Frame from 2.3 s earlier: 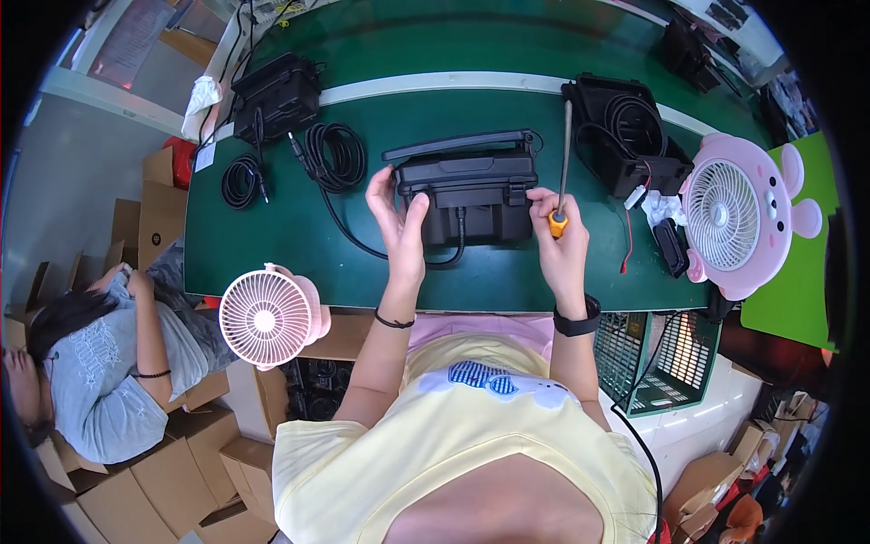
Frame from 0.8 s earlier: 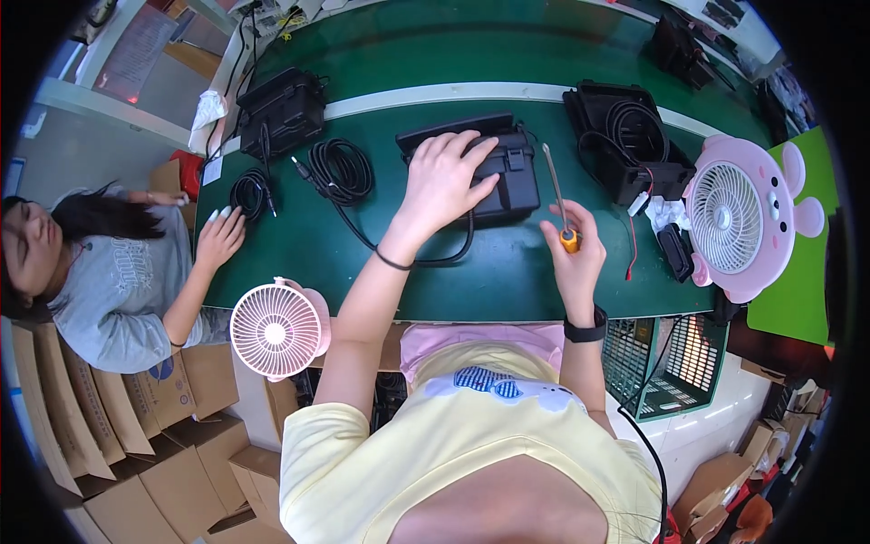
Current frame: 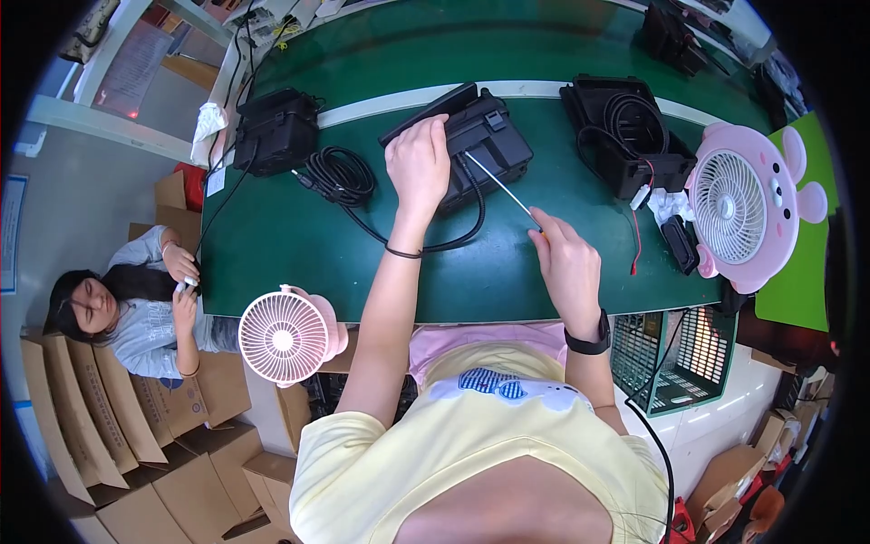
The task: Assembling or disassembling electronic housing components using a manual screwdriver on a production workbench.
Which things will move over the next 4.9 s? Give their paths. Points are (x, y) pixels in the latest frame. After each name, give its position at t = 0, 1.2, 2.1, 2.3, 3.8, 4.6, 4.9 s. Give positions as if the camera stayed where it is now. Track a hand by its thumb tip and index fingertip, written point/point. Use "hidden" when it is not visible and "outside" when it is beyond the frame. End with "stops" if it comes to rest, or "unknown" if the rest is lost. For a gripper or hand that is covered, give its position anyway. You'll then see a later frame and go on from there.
orange-handled screwdriver: (525, 209) (510, 221) (510, 244) (502, 247) (501, 252) (584, 201) (600, 188)
black lidded housing with cable: (465, 147) (460, 146) (462, 148) (461, 146) (463, 149) (492, 222) (463, 193)
left hand: (438, 122)/(444, 121) (433, 123)/(444, 130) (432, 127)/(444, 131) (431, 126)/(442, 132) (430, 134)/(441, 136) (523, 289)/(518, 231) (500, 233)/(485, 159)
right hand: (535, 232)/(538, 213) (515, 245)/(516, 217) (511, 242)/(494, 227) (499, 252)/(493, 231) (495, 267)/(494, 237) (551, 195)/(567, 204) (587, 190)/(596, 188)

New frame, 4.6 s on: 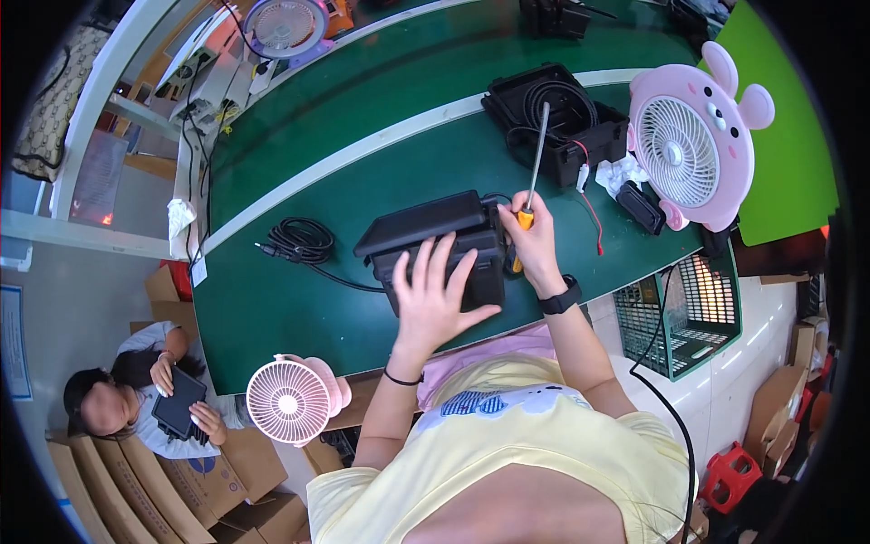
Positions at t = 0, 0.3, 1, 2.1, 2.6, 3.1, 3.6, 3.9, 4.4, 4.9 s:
orange-handled screwdriver: (529, 201) (537, 184) (484, 211) (572, 222) (556, 197) (551, 194) (550, 196) (552, 203) (550, 203) (504, 131)
black lidded housing with cable: (438, 252) (403, 233) (280, 265) stops
black lidded housing with cable: (555, 122) (555, 122) (512, 146) (494, 218) (479, 214) (477, 211) (477, 212) (479, 217) (476, 218) (470, 215)
left hand: (494, 303)/(469, 252) (458, 257)/(421, 194) (376, 231)/(366, 218) (337, 253)/(299, 247) (480, 304)/(494, 290) (478, 310)/(493, 291) (439, 263)/(449, 240) (442, 274)/(456, 255) (526, 282)/(507, 225) (502, 283)/(503, 228)
right hand: (495, 207)/(513, 210) (526, 190)/(533, 186) (506, 216)/(494, 213) (543, 235)/(559, 219) (528, 213)/(540, 198) (525, 207)/(534, 192) (526, 210)/(536, 198) (528, 220)/(539, 205) (528, 219)/(540, 206) (487, 152)/(505, 146)

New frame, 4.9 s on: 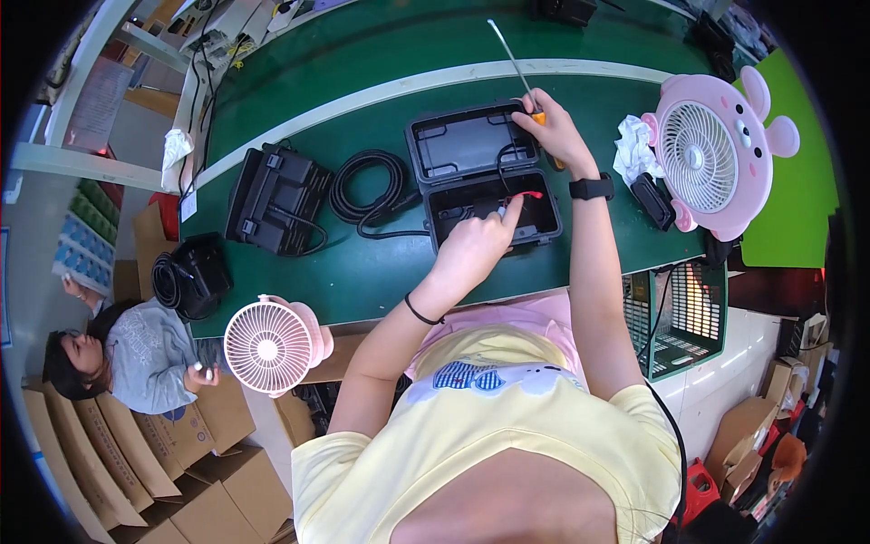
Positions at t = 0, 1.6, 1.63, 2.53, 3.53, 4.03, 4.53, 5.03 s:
orange-handled screwdriver: (531, 101) (576, 175) (575, 174) (567, 193) (574, 189) (569, 171) (573, 150) (560, 180)
black lidded housing with cable: (483, 177) (481, 181) (481, 181) (477, 173) (477, 173) (478, 170) (475, 149) (451, 112)
left hand: (506, 250)/(516, 194) (453, 216)/(431, 202) (452, 216)/(431, 201) (446, 192)/(399, 155) unknown
right hand: (512, 117)/(530, 115) (536, 186)/(551, 184) (536, 186)/(550, 184) (526, 204)/(543, 195) (523, 196)/(533, 185) (527, 170)/(546, 155) (543, 145)/(550, 131) (558, 201)/(569, 172)

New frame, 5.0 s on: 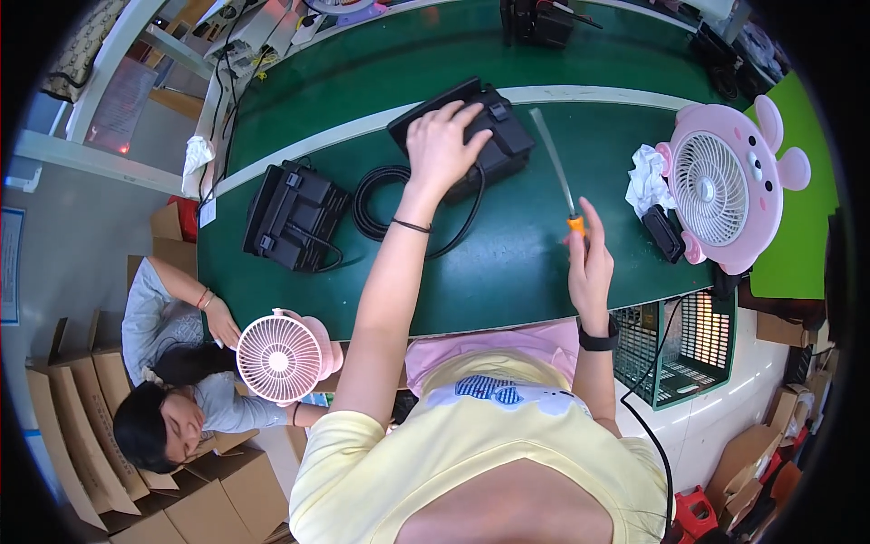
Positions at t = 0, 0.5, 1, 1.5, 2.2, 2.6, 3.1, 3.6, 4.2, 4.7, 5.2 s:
orange-handled screwdriver: (572, 211) (528, 207) (523, 208) (514, 215) (509, 223) (596, 218) (604, 189) (604, 167) (552, 75) (487, 71) (440, 247)
black lidded housing with cable: (468, 139) (462, 134) (460, 134) (461, 133) (461, 135) (468, 159) (498, 203) (459, 181) (309, 168) (291, 175) (290, 169)
black lidded housing with cable: (537, 22) (537, 22) (537, 22) (537, 22) (537, 22) (537, 22) (537, 22) (537, 22) (537, 22) outside (487, 116)
left hand: (485, 130)/(477, 107) (437, 109)/(440, 108) (437, 109)/(440, 107) (430, 109)/(438, 109) (433, 114)/(442, 112) (446, 151)/(447, 139) (511, 256)/(526, 237) (494, 215)/(524, 181) (323, 155)/(294, 125) (299, 151)/(266, 148) (412, 147)/(412, 132)
right hand: (569, 232)/(581, 204) (539, 230)/(538, 210) (533, 233)/(531, 215) (524, 239)/(522, 213) (517, 244)/(517, 224) (579, 233)/(585, 221) (572, 195)/(581, 197) (571, 167)/(580, 176) (541, 87)/(550, 83) (496, 87)/(498, 75) (463, 265)/(456, 248)

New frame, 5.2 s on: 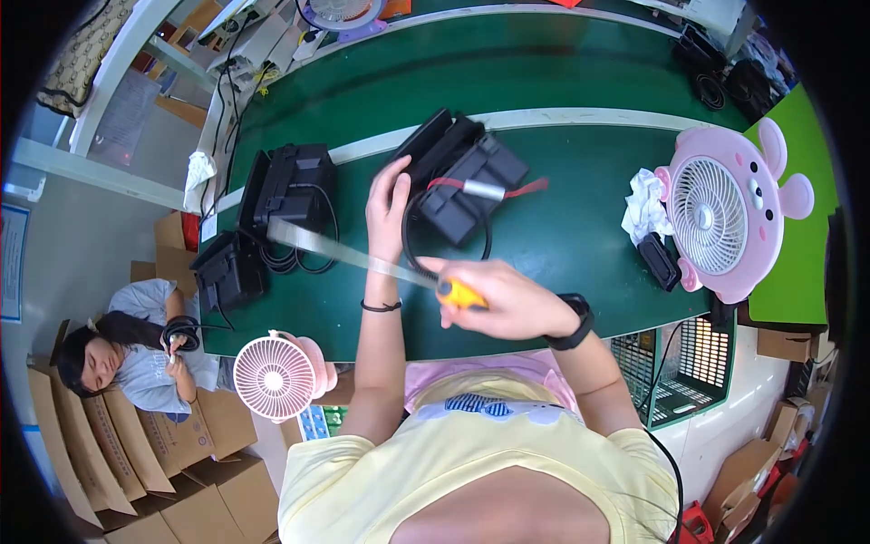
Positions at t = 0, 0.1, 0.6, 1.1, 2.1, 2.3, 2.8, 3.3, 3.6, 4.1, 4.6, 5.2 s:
orange-handled screwdriver: (428, 282) (456, 270) (555, 197) (572, 248) (577, 245) (576, 243) (574, 243) (575, 247) (580, 255) (556, 133) (600, 194) (581, 223)
black lidded housing with cable: (459, 174) (455, 201) (466, 225) (480, 215) (478, 219) (479, 219) (480, 220) (479, 222) (484, 229) (487, 228) (480, 233) (477, 229)
left hand: (405, 176)/(406, 160) (405, 196)/(410, 181) (432, 232)/(419, 195) (441, 186)/(431, 158) (422, 291)/(440, 270) (460, 301)/(469, 295) (447, 274)/(446, 256) (429, 251)/(452, 221) (500, 269)/(491, 215) (509, 291)/(502, 246) (510, 288)/(489, 254) (446, 268)/(421, 244)
right hand: (451, 300)/(444, 282) (473, 299)/(480, 291) (536, 209)/(537, 202) (532, 256)/(546, 242) (539, 253)/(552, 236) (537, 253)/(550, 233) (536, 252)/(549, 233) (534, 257)/(549, 237) (539, 270)/(556, 259) (530, 151)/(539, 140) (554, 206)/(574, 216) (544, 231)/(561, 243)

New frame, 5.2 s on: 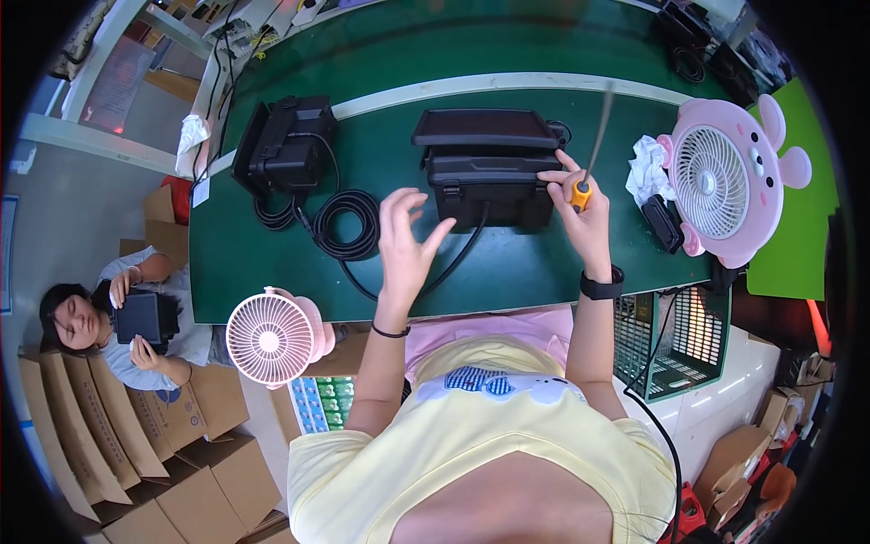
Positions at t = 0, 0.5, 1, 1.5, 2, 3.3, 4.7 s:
orange-handled screwdriver: (587, 177) (589, 164) (594, 184) (583, 170) (545, 152) (515, 177) (516, 198)
black lidded housing with cable: (489, 170) (490, 167) (491, 164) (493, 162) (490, 153) (485, 148) (449, 130)
left hand: (451, 219)/(426, 193) (468, 198)/(442, 160) (456, 178)/(443, 167) (459, 179)/(444, 168) (457, 173)/(446, 162) (465, 165)/(456, 135) (429, 111)/(436, 106)
right hand: (550, 184)/(568, 196) (547, 172)/(565, 185) (565, 183)/(571, 193) (544, 183)/(564, 186) (535, 160)/(554, 146) (516, 201)/(536, 176) (530, 220)/(526, 200)

